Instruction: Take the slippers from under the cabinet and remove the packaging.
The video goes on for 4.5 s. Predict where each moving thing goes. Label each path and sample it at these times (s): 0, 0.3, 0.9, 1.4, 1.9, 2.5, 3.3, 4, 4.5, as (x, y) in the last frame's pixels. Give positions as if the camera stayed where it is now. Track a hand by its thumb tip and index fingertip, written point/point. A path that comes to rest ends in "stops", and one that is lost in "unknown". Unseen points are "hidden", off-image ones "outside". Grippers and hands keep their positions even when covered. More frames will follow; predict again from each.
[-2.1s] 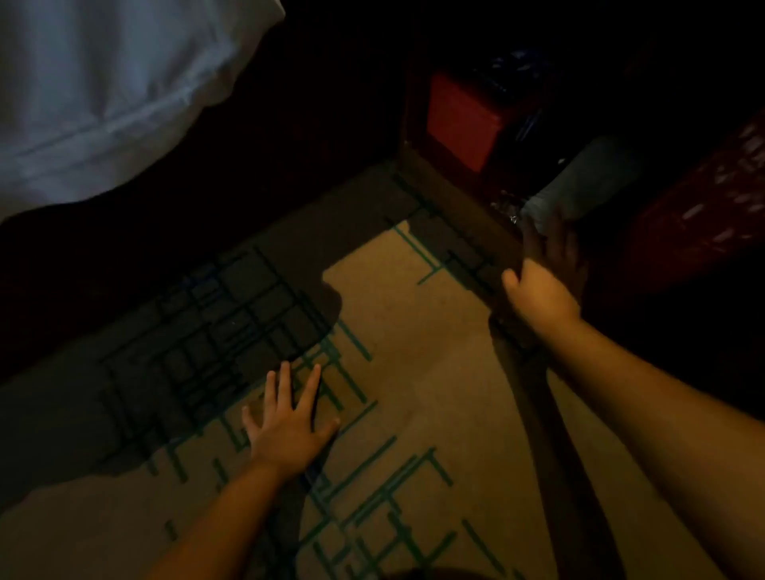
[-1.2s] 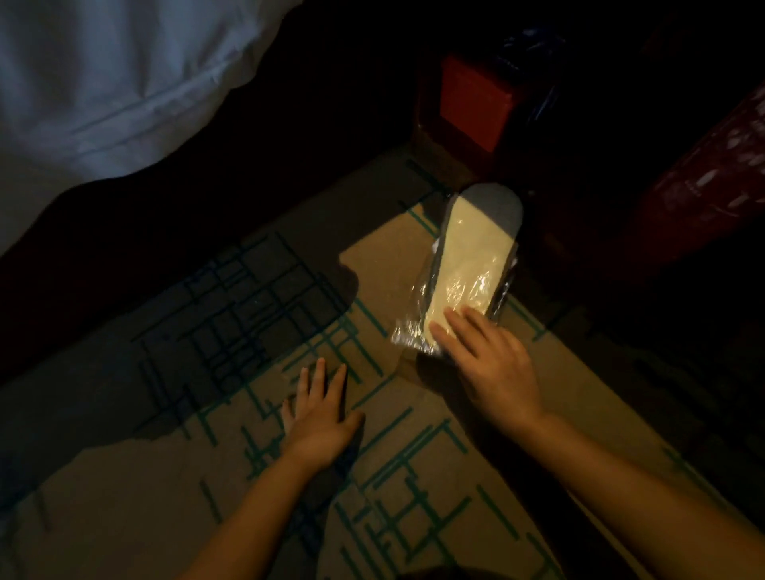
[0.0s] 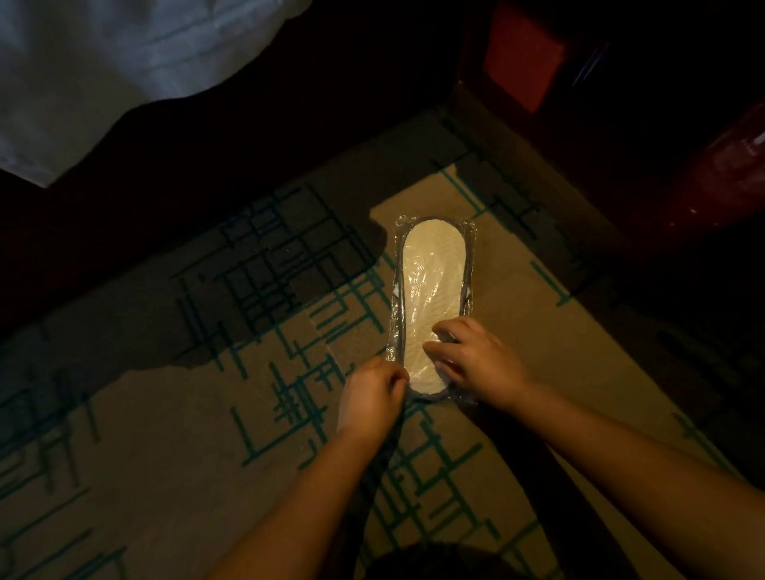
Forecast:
white slipper with grey trim: (433, 303) (431, 302) (429, 301) (433, 308) (433, 297) (431, 298) (421, 355) (379, 382) (387, 372)
white slipper with grey trim: (433, 306) (431, 305) (429, 303) (432, 309) (433, 298) (432, 299) (422, 355) (384, 381) (391, 372)
clear plastic wrapper: (433, 306) (430, 306) (428, 312) (431, 312) (431, 299) (430, 290) (423, 261) (398, 248) (399, 226)
left hand: (402, 375)/(409, 373) (402, 408)/(412, 397) (430, 448)/(433, 389) (395, 412)/(399, 399) (415, 387)/(414, 382) (416, 373)/(414, 372) (406, 415)/(403, 400) (358, 446)/(360, 426) (374, 446)/(377, 421)
right hand: (437, 362)/(423, 343) (433, 365)/(421, 340) (436, 399)/(418, 334) (455, 341)/(469, 308) (440, 346)/(448, 339) (431, 335)/(442, 328) (432, 317)/(445, 311) (449, 306)/(451, 290) (401, 300)/(405, 300)

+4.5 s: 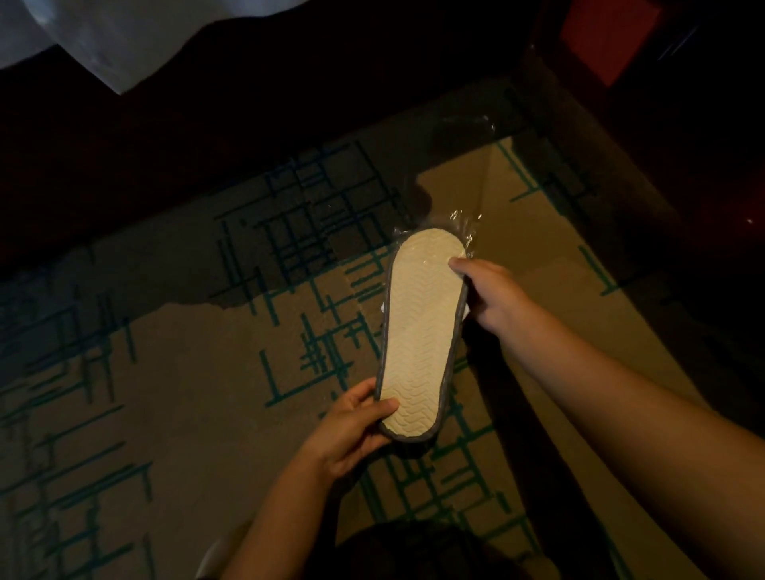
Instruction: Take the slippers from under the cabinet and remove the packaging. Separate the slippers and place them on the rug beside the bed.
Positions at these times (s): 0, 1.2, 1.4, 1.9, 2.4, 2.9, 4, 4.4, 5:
white slipper with grey trim: (422, 332) (372, 300) (388, 296) (392, 304) (381, 312) (372, 339) (454, 352) (450, 344) (447, 320)
white slipper with grey trim: (422, 336) (375, 304) (390, 300) (417, 307) (401, 312) (451, 311) (453, 280) (451, 275) (387, 301)
clear plastic wrapper: (448, 191) (525, 185) (535, 187) stops
left hand: (397, 405)/(402, 382) (370, 365)/(373, 343) (385, 359)/(386, 339) (389, 324)/(370, 307) (396, 333)/(385, 320) (350, 362)/(355, 371) (424, 358)/(422, 310) (399, 366)/(412, 290) (417, 396)/(399, 342)
right hand: (442, 266)/(444, 268) (515, 263)/(534, 227) (442, 290)/(450, 263) (407, 334)/(412, 318) (402, 354)/(402, 333) (487, 339)/(473, 325) (506, 266)/(487, 251) (456, 334)/(473, 268) (433, 311)/(439, 261)

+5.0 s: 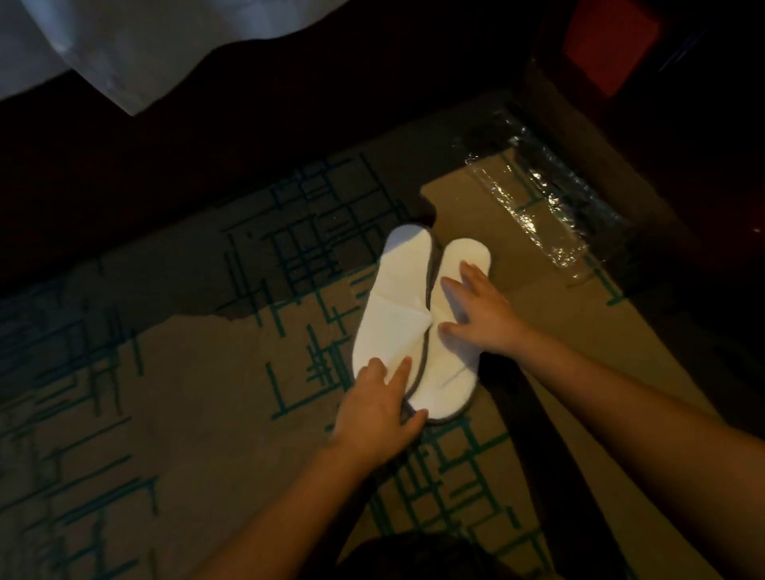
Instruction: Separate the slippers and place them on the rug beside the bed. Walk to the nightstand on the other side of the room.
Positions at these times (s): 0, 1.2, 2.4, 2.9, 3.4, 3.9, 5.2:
white slipper with grey trim: (453, 331) (454, 290) (434, 207) (427, 197) stops
white slipper with grey trim: (393, 313) (389, 311) (371, 240) (366, 228) stops
left hand: (424, 409)/(405, 353) (412, 379)/(385, 321) (403, 311)/(387, 262) (399, 295)/(383, 247) (399, 295)/(382, 249) (372, 300)/(363, 272) unknown
right hand: (439, 322)/(444, 272) (457, 385)/(453, 304) (455, 281)/(430, 241) (451, 270)/(426, 230) (448, 272)/(427, 230) (426, 283)/(430, 264) unknown

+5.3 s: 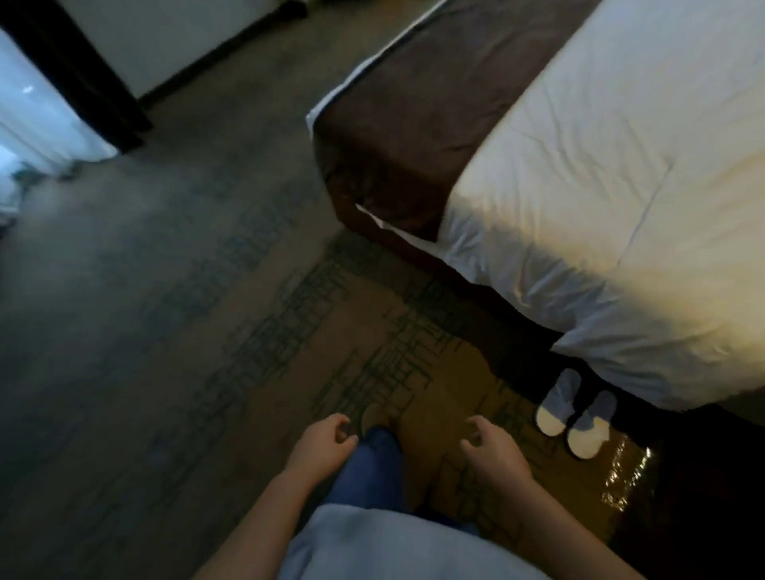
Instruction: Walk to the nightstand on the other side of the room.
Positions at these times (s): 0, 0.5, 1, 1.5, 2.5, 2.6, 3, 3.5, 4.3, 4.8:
left hand: (355, 439)/(351, 424) (255, 429)/(256, 423) (185, 305)/(188, 305) (146, 234)/(148, 238) (176, 74)/(180, 78) (189, 67)/(193, 72) (228, 48)/(230, 54) outside/(284, 3) outside outside
right hand: (460, 436)/(468, 413) (374, 411)/(382, 392) (312, 330)/(322, 325) (252, 195)/(260, 195) (252, 109)/(259, 116) (267, 92)/(271, 100) (299, 36)/(307, 42) (339, 8)/(346, 15) outside outside

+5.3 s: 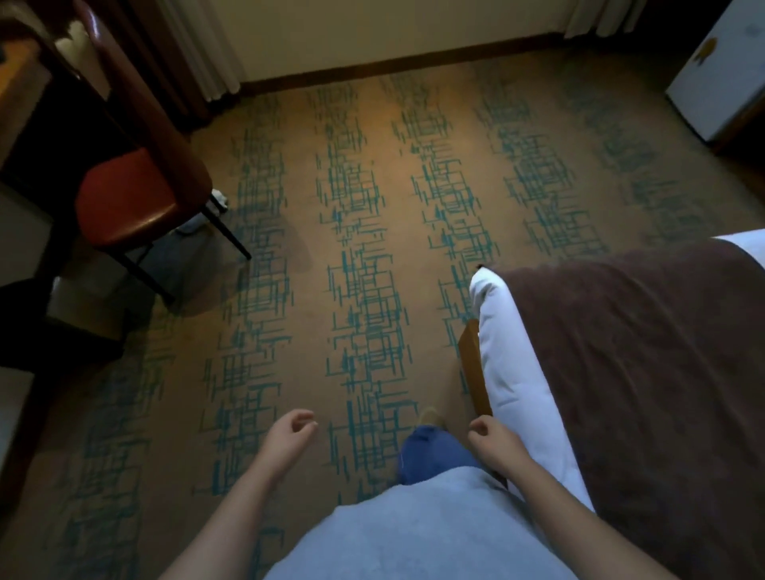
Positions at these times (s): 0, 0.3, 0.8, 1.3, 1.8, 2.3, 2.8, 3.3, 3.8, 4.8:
left hand: (314, 425)/(315, 417) (336, 338)/(336, 337) (362, 211)/(362, 216) (425, 128)/(425, 135) (486, 96)/(485, 102) (576, 48)/(571, 55) (687, 37)/(684, 45) (726, 50)/(722, 58) outside (757, 194)/(763, 192)
right hand: (475, 434)/(474, 434) (475, 302)/(472, 301) (482, 227)/(482, 231) (510, 194)/(507, 198) (600, 107)/(598, 117) (644, 89)/(644, 101) (697, 106)/(690, 114) outside outside outside

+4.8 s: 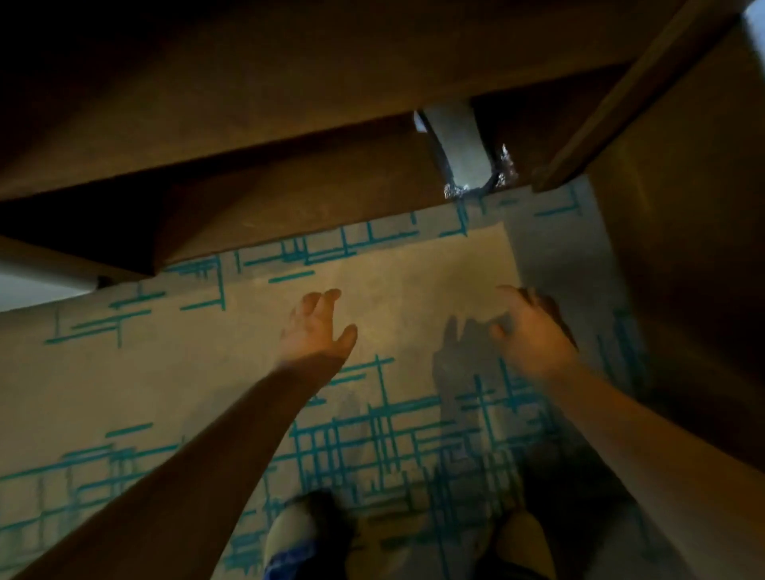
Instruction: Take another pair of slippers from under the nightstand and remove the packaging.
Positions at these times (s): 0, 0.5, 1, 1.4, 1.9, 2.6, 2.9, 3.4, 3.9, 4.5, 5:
pair of slippers with ribbed soles: (458, 143) (458, 143) (449, 135) (452, 165) (447, 281) (448, 319) (458, 327) (462, 320) (465, 312) (446, 336) (511, 322)
clear plastic wrapper: (465, 152) (465, 152) (454, 141) (454, 171) (450, 284) (453, 327) (463, 335) (465, 326) (467, 315) (401, 287) (345, 304)
left hand: (353, 323)/(337, 286) (396, 316)/(368, 266) (397, 333)/(369, 274) (397, 334)/(369, 273) (411, 376)/(391, 325) (439, 395)/(453, 360) (452, 397)/(456, 358) (458, 370)/(458, 373) (464, 360)/(464, 357) (402, 312)/(397, 307) (344, 338)/(364, 338)
right hand: (491, 319)/(497, 286) (472, 234)/(482, 180) (476, 208)/(450, 156) (457, 242)/(441, 201) (451, 379)/(443, 333) (488, 453)/(474, 419) (490, 438)/(483, 430) (482, 402)/(481, 403) (483, 368)/(479, 370) (509, 382)/(512, 370) (567, 368)/(559, 362)

